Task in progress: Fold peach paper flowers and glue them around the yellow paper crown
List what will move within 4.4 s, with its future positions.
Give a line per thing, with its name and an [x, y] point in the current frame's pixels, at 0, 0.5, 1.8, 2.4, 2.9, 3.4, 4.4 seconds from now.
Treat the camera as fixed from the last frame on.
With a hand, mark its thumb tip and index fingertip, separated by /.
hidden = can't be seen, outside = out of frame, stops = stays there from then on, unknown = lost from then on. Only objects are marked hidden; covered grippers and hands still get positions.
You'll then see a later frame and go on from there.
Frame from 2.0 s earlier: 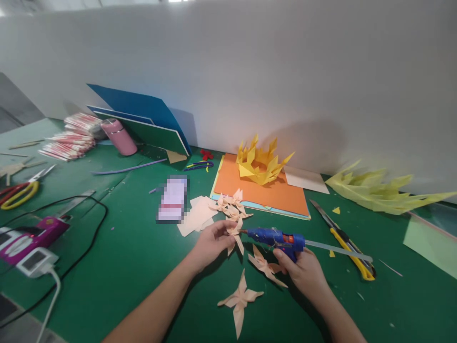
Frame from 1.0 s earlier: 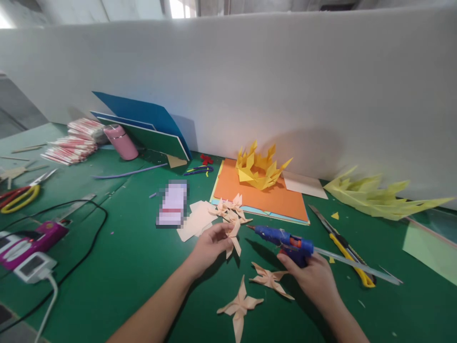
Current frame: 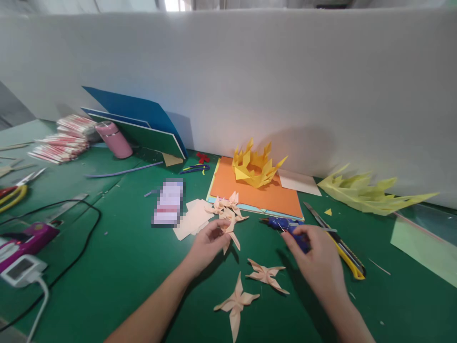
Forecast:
left hand: [236, 237]/[230, 226] [237, 238]/[232, 229] [232, 240]/[228, 231] [233, 239]/[231, 230] [226, 237]/[227, 237] [225, 238]/[226, 239] [224, 233]/[232, 233]
right hand: [281, 233]/[291, 237] [242, 234]/[240, 240] [234, 235]/[235, 238] [233, 235]/[234, 236] [231, 234]/[234, 238] [232, 235]/[235, 239] [237, 232]/[240, 242]

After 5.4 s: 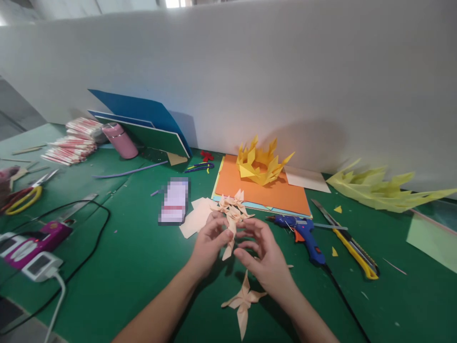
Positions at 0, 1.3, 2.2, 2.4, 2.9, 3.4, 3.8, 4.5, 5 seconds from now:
blue hot glue gun: [303, 228] [303, 228] [303, 228] [303, 228] [303, 228] [303, 228] [300, 226] [308, 221] [284, 215]
folded peach paper flower: [231, 235] [233, 232] [227, 216] [226, 209] [230, 203] [232, 195] hidden hidden hidden
folded peach paper flower: [271, 275] [271, 275] [271, 275] [271, 275] [271, 275] [271, 275] [275, 273] [246, 229] [240, 222]
left hand: [234, 229]/[229, 232] [238, 234]/[235, 235] [221, 216]/[225, 214] [221, 211]/[225, 210] [227, 202]/[229, 208] [233, 192]/[231, 192] [284, 297]/[274, 262] [241, 232]/[241, 225] [243, 230]/[237, 220]
right hand: [237, 247]/[245, 225] [238, 237]/[237, 232] [288, 245]/[289, 234] [288, 244]/[287, 236] [273, 242]/[269, 238] [299, 243]/[295, 237] [300, 237]/[309, 235] [299, 235]/[305, 234] [274, 226]/[270, 230]

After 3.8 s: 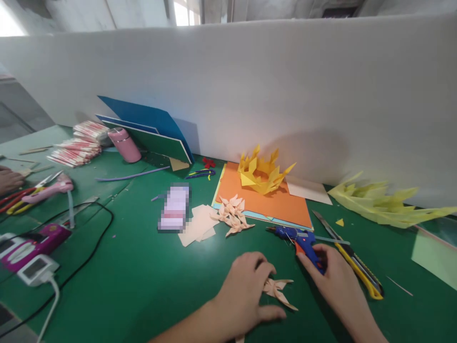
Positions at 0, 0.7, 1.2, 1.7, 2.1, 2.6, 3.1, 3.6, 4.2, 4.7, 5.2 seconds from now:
blue hot glue gun: [301, 239] [310, 235] [285, 229] [284, 233] [280, 245] [278, 246] [277, 248] [281, 249] [286, 247] [311, 238] [303, 243]
folded peach paper flower: [275, 288] [246, 240] [240, 232] [236, 231] [232, 231] [233, 231] [233, 232] [232, 231] [233, 236] [233, 231] [238, 238]
left hand: [284, 314]/[274, 275] [241, 242]/[240, 235] [242, 240]/[237, 230] [240, 239]/[236, 224] [235, 233]/[231, 224] [237, 234]/[233, 227] [238, 235]/[232, 228] [238, 239]/[231, 228] [237, 244]/[235, 233] [238, 240]/[231, 227] [245, 244]/[236, 232]
right hand: [301, 250]/[311, 248] [300, 248]/[306, 247] [275, 238]/[270, 241] [272, 242]/[266, 244] [269, 252]/[271, 263] [266, 256]/[265, 255] [266, 258]/[265, 257] [269, 258]/[268, 257] [273, 253]/[274, 254] [303, 244]/[316, 257] [278, 251]/[290, 246]

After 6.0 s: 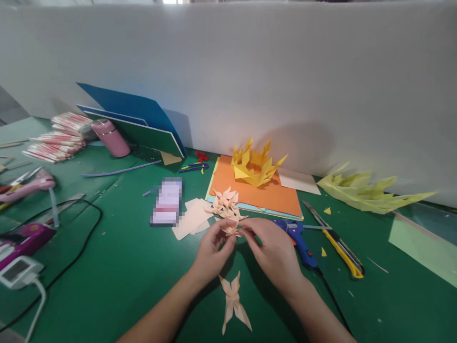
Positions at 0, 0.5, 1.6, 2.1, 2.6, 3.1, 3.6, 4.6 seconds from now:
left hand: [237, 237]/[234, 224] [234, 238]/[232, 223] [228, 228]/[218, 213] [219, 221]/[216, 216] [222, 222]/[220, 216] [233, 229]/[223, 218] stops

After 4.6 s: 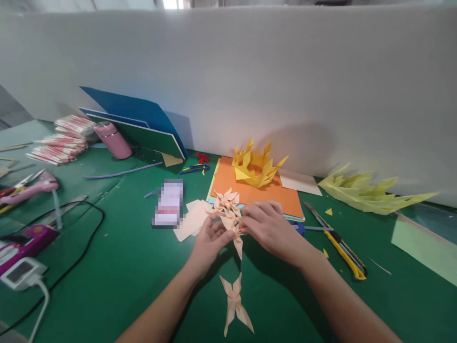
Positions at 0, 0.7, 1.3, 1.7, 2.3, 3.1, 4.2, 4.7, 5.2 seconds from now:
folded peach paper flower: [236, 232] [241, 199] stops
folded peach paper flower: [234, 301] [237, 300] [241, 285] [243, 275] [234, 234] [237, 233] [234, 241] [221, 227] [228, 225]
left hand: [235, 230]/[224, 216] [251, 292]/[254, 270] [248, 269]/[249, 265] [247, 296]/[255, 269] [236, 239]/[229, 228] [230, 231]/[231, 228] [237, 241]/[233, 239] [220, 227]/[218, 227] [229, 223]/[224, 224]
right hand: [241, 225]/[242, 226] [241, 199]/[244, 201] [247, 194]/[247, 199] [269, 189]/[256, 192] [242, 243]/[246, 228] [243, 235]/[242, 234] [237, 242]/[232, 243] [297, 245]/[308, 242] [284, 251]/[284, 244]

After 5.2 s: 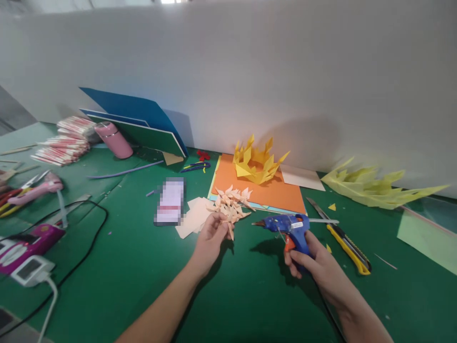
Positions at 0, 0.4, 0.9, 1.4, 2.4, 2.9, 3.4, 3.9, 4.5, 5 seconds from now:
blue hot glue gun: [293, 228] [276, 229] [268, 235] [273, 233] [276, 235] [277, 239] [285, 239] [325, 211] [333, 205] [338, 210]
right hand: [285, 248]/[286, 241] [268, 245]/[275, 261] [264, 250]/[262, 251] [271, 248]/[265, 252] [276, 251]/[266, 250] [271, 251]/[268, 246] [279, 248]/[282, 242] [332, 218]/[327, 221] [344, 210]/[341, 214] [230, 246]/[241, 233]

